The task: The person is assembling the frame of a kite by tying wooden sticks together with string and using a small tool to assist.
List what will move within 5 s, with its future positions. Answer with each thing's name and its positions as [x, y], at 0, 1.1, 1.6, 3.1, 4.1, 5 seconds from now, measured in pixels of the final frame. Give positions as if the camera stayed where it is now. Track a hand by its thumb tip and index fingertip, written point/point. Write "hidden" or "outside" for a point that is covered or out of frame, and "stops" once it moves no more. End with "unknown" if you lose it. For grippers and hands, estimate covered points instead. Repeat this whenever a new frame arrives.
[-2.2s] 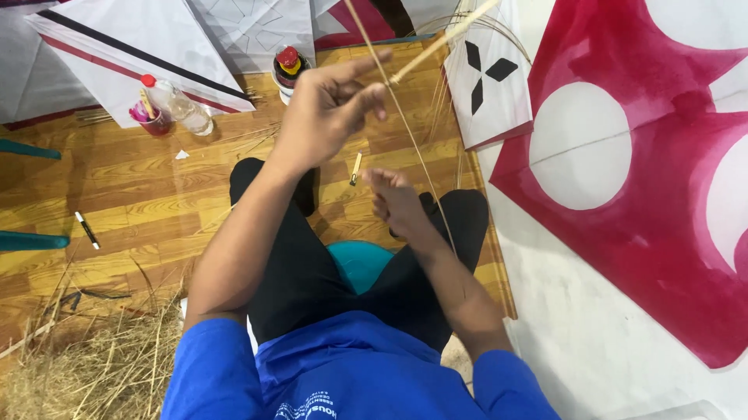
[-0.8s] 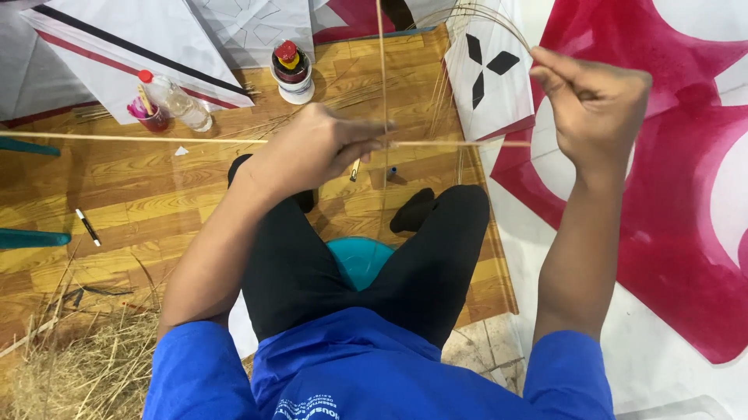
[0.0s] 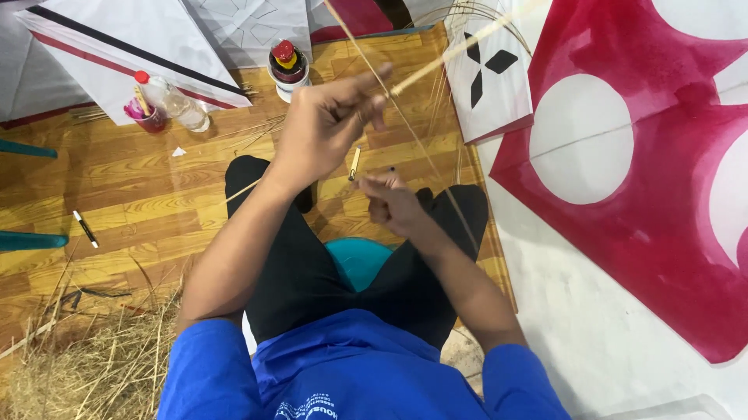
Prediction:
crossed bamboo stick kite frame: [389, 94] [411, 170] [382, 107] [349, 88] [352, 78] [354, 80]
left hand: [382, 102]/[390, 69] [404, 169]/[418, 155] [375, 115]/[389, 105] [344, 88]/[351, 63] [330, 102]/[354, 62] [349, 90]/[351, 81]
right hand: [364, 183]/[354, 192] [447, 83]/[437, 86] [369, 163]/[361, 176] [402, 191]/[399, 177] [401, 161]/[425, 126] [479, 150]/[452, 133]

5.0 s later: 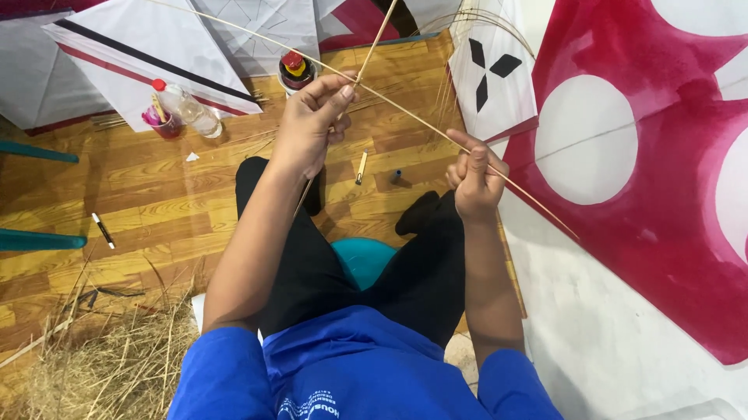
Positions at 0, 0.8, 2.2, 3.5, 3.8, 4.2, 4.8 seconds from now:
crossed bamboo stick kite frame: [356, 82] [318, 59] [403, 148] [366, 129] [394, 159] [377, 111] [328, 96]
left hand: [351, 91]/[353, 83] [315, 67]/[318, 67] [397, 154]/[409, 128] [362, 134]/[362, 131] [388, 163]/[393, 154] [371, 120]/[373, 103] [323, 99]/[326, 92]
right hand: [478, 147]/[452, 131] [446, 177]/[433, 172] [397, 119]/[391, 122] [557, 65]/[546, 63] [485, 42]/[474, 45] [378, 152]/[376, 157] [450, 183]/[443, 180]

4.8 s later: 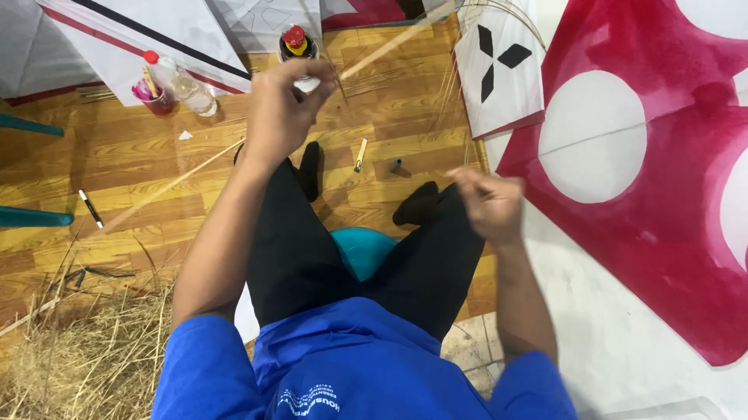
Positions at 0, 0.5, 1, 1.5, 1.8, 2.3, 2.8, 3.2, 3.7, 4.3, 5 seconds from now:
crossed bamboo stick kite frame: [338, 79] [395, 143] [404, 108] [335, 59] [347, 85] [404, 143] [409, 132] [374, 93] [348, 68] [392, 145] [414, 123]
left hand: [332, 82]/[336, 75] [391, 149]/[396, 138] [398, 119]/[403, 95] [331, 63]/[328, 45] [342, 87]/[343, 74] [399, 145]/[405, 132] [400, 140]/[407, 115] [370, 97]/[370, 81] [343, 75]/[341, 59] [388, 146]/[390, 139] [410, 131]/[412, 104]
right hand: [459, 178]/[451, 174] [531, 38]/[523, 40] [398, 115]/[392, 119] [384, 197]/[376, 207] [483, 155]/[474, 151] [520, 34]/[511, 35] [393, 122]/[395, 141] [374, 209]/[365, 221] [414, 213]/[399, 218] [567, 70]/[556, 66] [400, 153]/[392, 163]

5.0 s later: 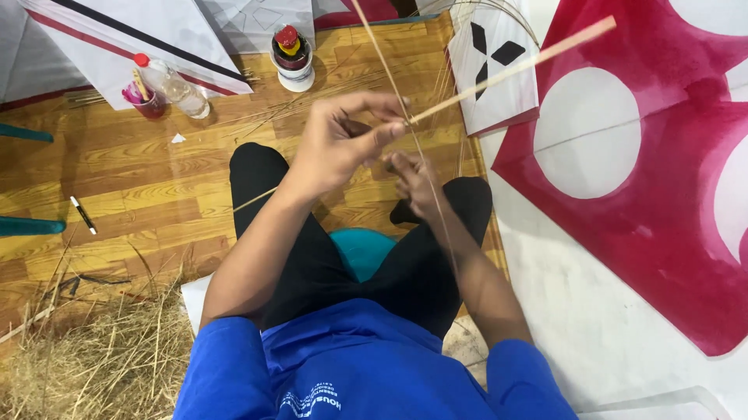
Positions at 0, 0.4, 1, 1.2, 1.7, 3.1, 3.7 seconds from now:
crossed bamboo stick kite frame: [409, 123] [375, 90] [390, 128] [380, 86] [359, 53] [412, 125] [361, 53]
small blue spool of dark thread: [392, 163] [392, 163] [391, 182] [386, 193] [393, 202] hidden [380, 155]
left hand: [405, 131]/[406, 104] [370, 99]/[368, 79] [378, 132]/[388, 117] [371, 91]/[377, 83] [349, 56]/[351, 44] [404, 133]/[412, 108] [352, 63]/[352, 45]
right hand: [394, 152]/[386, 162] [383, 222]/[372, 237] [538, 125]/[523, 127] [530, 122]/[521, 118] [486, 137]/[477, 131] [420, 102]/[413, 101] [428, 170]/[419, 166]

